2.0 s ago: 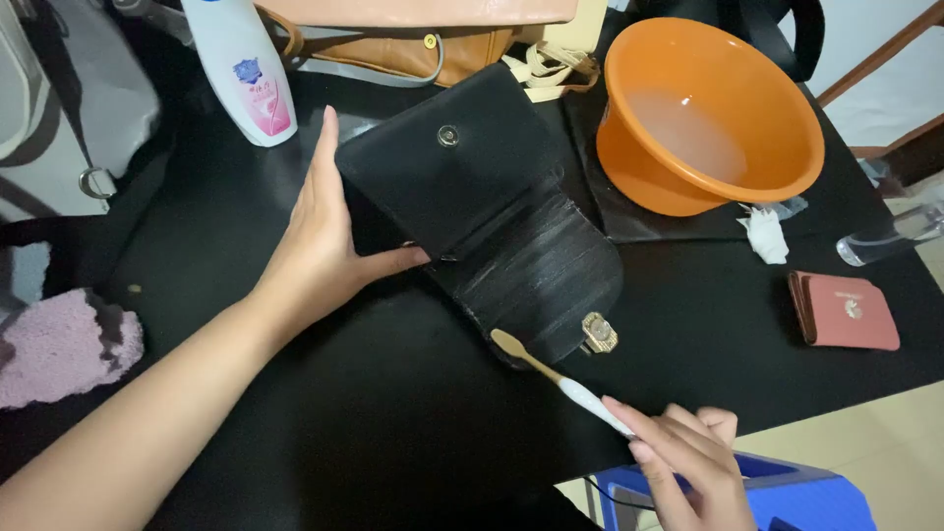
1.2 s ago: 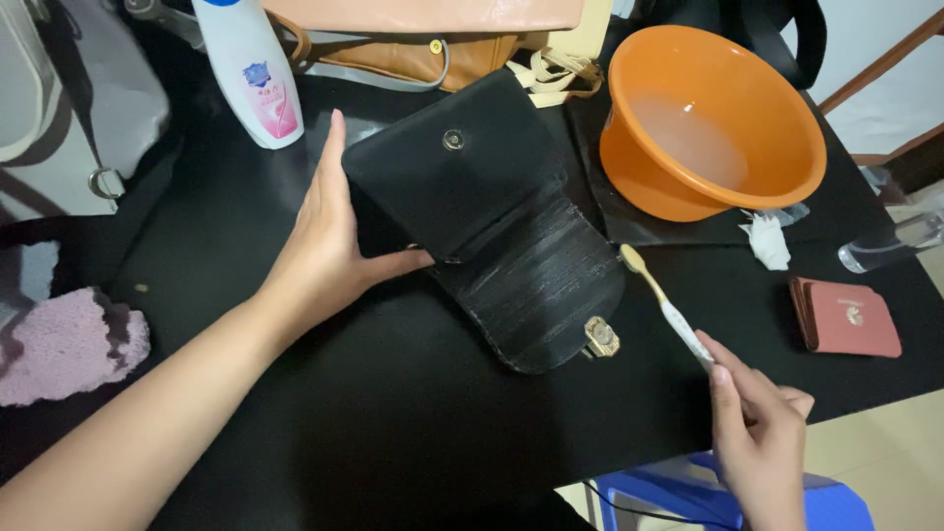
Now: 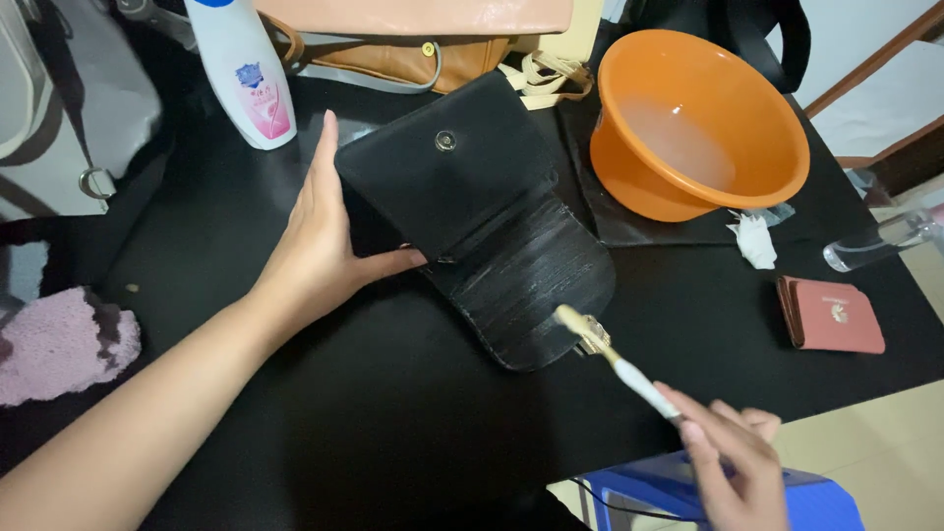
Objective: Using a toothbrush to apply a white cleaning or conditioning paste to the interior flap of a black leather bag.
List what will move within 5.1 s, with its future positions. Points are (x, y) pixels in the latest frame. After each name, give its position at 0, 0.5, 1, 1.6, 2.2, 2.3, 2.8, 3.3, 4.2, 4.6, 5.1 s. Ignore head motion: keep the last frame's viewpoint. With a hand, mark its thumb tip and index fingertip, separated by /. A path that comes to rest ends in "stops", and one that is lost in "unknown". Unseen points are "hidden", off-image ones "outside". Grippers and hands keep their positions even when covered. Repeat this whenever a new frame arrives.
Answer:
white and yellow toothbrush: (628, 373) (670, 341) (680, 305) (659, 247) (650, 264) (648, 251) (679, 267) (624, 272) (701, 216) (647, 341) (664, 330)
right hand: (688, 424)/(666, 381) (718, 395)/(697, 357) (723, 342)/(707, 312) (703, 212)/(715, 246) (682, 250)/(687, 266) (682, 240)/(683, 255) (719, 246)/(723, 264) (659, 262)/(672, 279) (758, 236)/(719, 215) (690, 353)/(662, 358) (714, 341)/(671, 336)

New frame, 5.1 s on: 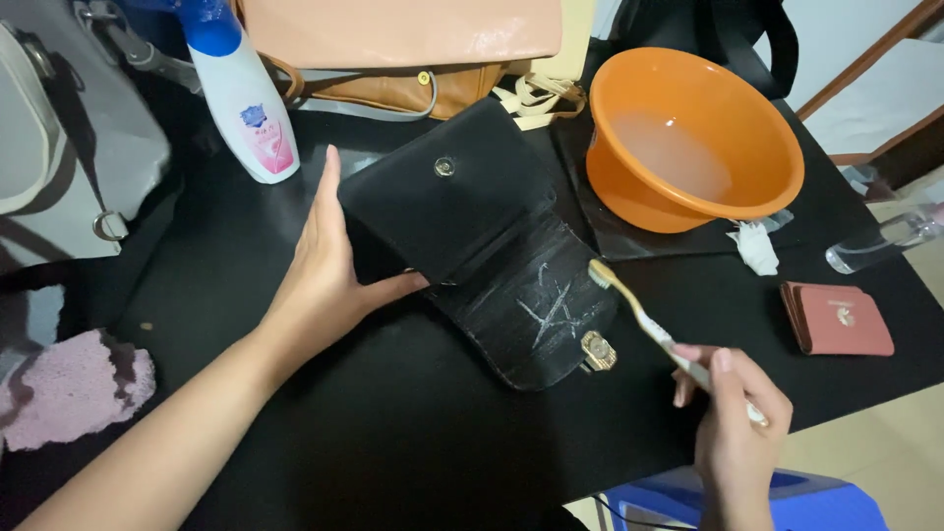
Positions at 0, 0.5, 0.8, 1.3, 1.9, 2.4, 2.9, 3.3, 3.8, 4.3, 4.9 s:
white and yellow toothbrush: (668, 341) (693, 390) (672, 321) (683, 292) (685, 311) (653, 295) (688, 350) (632, 310) (612, 349) (671, 316) (713, 296)
right hand: (718, 349)/(676, 346) (769, 379)/(734, 402) (699, 350)/(690, 324) (705, 277)/(689, 287) (705, 293)/(682, 312) (683, 311)/(656, 301) (733, 319)/(687, 351) (664, 311)/(624, 310) (650, 344)/(609, 360) (708, 295)/(669, 315) (766, 272)/(719, 296)

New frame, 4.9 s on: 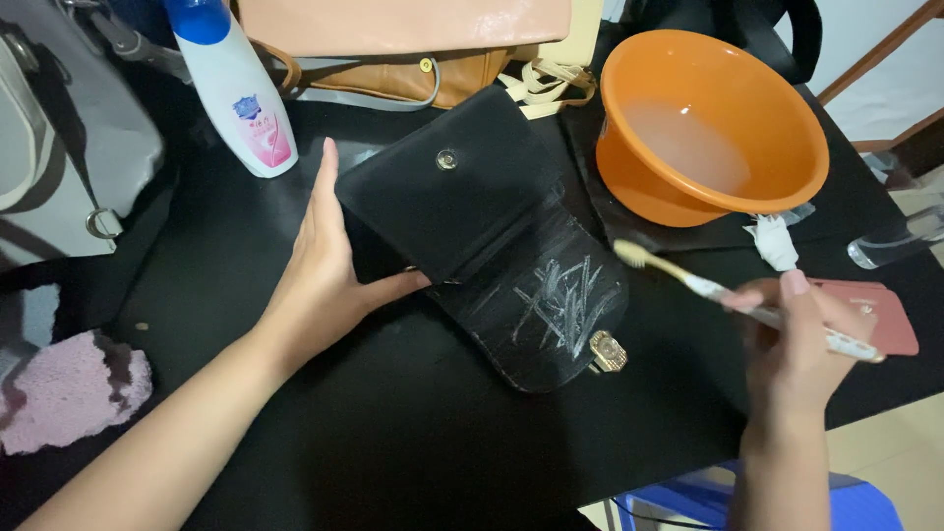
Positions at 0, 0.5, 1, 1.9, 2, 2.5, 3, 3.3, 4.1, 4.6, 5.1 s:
white and yellow toothbrush: (729, 296) (672, 288) (724, 323) (736, 338) (715, 325) (656, 338) (644, 308) (620, 346) (598, 352) (675, 385) (674, 363)
right hand: (787, 271)/(735, 296) (709, 281)/(666, 279) (798, 300)/(735, 320) (852, 322)/(773, 339) (844, 328)/(742, 329) (741, 324)/(672, 340) (708, 310)/(657, 322) (681, 343)/(633, 363) (656, 361)/(610, 372) (754, 344)/(695, 392) (746, 320)/(695, 366)

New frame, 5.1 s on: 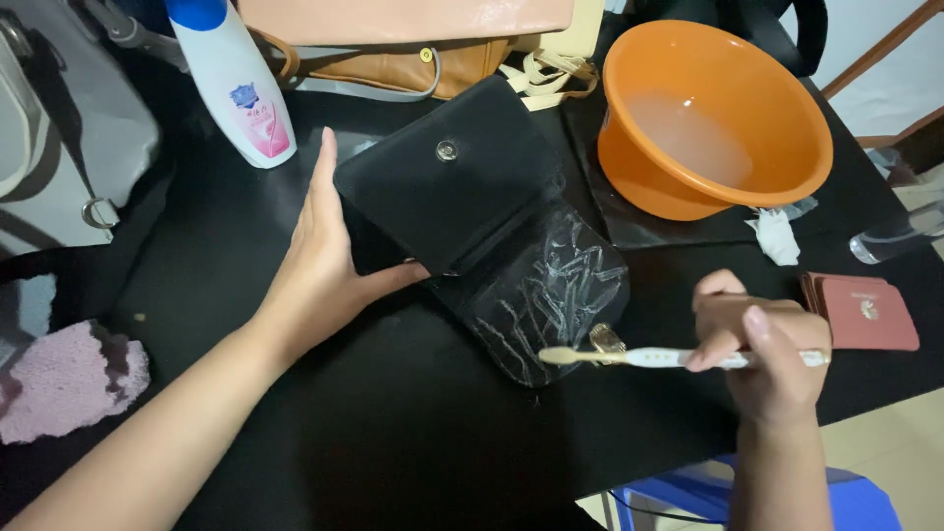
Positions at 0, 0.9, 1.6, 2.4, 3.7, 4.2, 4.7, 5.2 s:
white and yellow toothbrush: (674, 357) (618, 303) (666, 277) (624, 345) (605, 356) (588, 342) (583, 352) (574, 332)
right hand: (748, 315)/(695, 361) (647, 330)/(629, 322) (692, 280)/(685, 270) (656, 339)/(659, 359) (653, 356)/(650, 378) (636, 348)/(617, 361) (633, 354)/(621, 370) (626, 346)/(592, 338)

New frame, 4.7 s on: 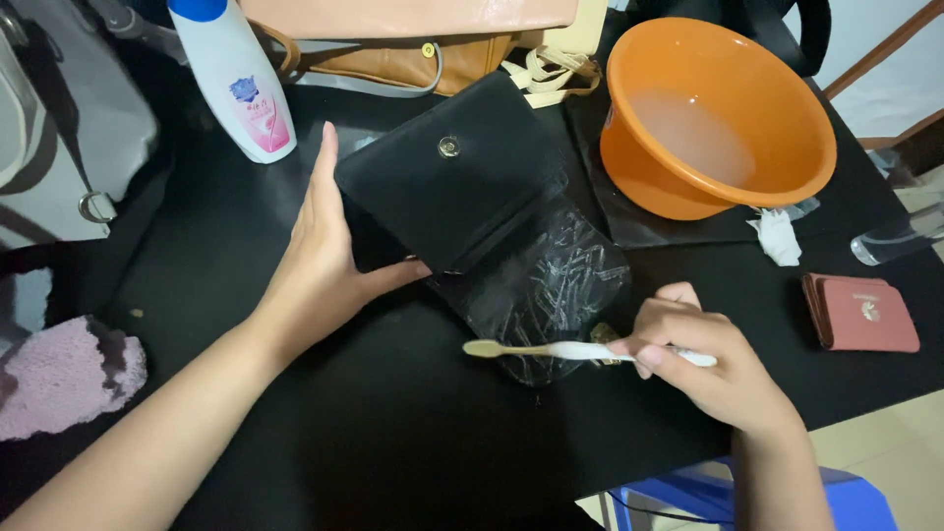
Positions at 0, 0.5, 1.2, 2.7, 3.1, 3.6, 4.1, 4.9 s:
white and yellow toothbrush: (587, 351) (578, 330) (610, 323) (653, 295) (646, 339) (627, 390) (649, 327) (644, 413)
right hand: (638, 353)/(625, 369) (631, 345)/(596, 337) (677, 329)/(643, 333) (717, 306)/(670, 301) (722, 343)/(676, 338) (694, 387)/(645, 386) (714, 346)/(672, 352) (715, 404)/(662, 409)

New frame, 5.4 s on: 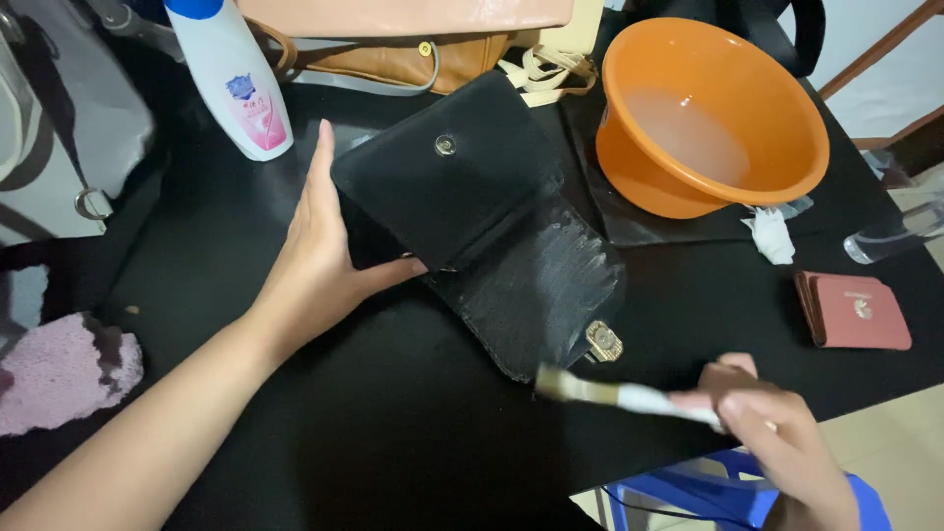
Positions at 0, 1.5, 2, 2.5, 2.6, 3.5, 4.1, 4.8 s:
white and yellow toothbrush: (651, 401) (720, 324) (710, 339) (709, 343) (704, 342) (696, 338) (691, 336) (677, 317)
right hand: (722, 400)/(669, 394) (799, 349)/(751, 336) (788, 356)/(739, 354) (791, 360)/(739, 365) (784, 354)/(737, 352) (772, 354)/(727, 350) (776, 353)/(725, 344) (754, 336)/(708, 326)

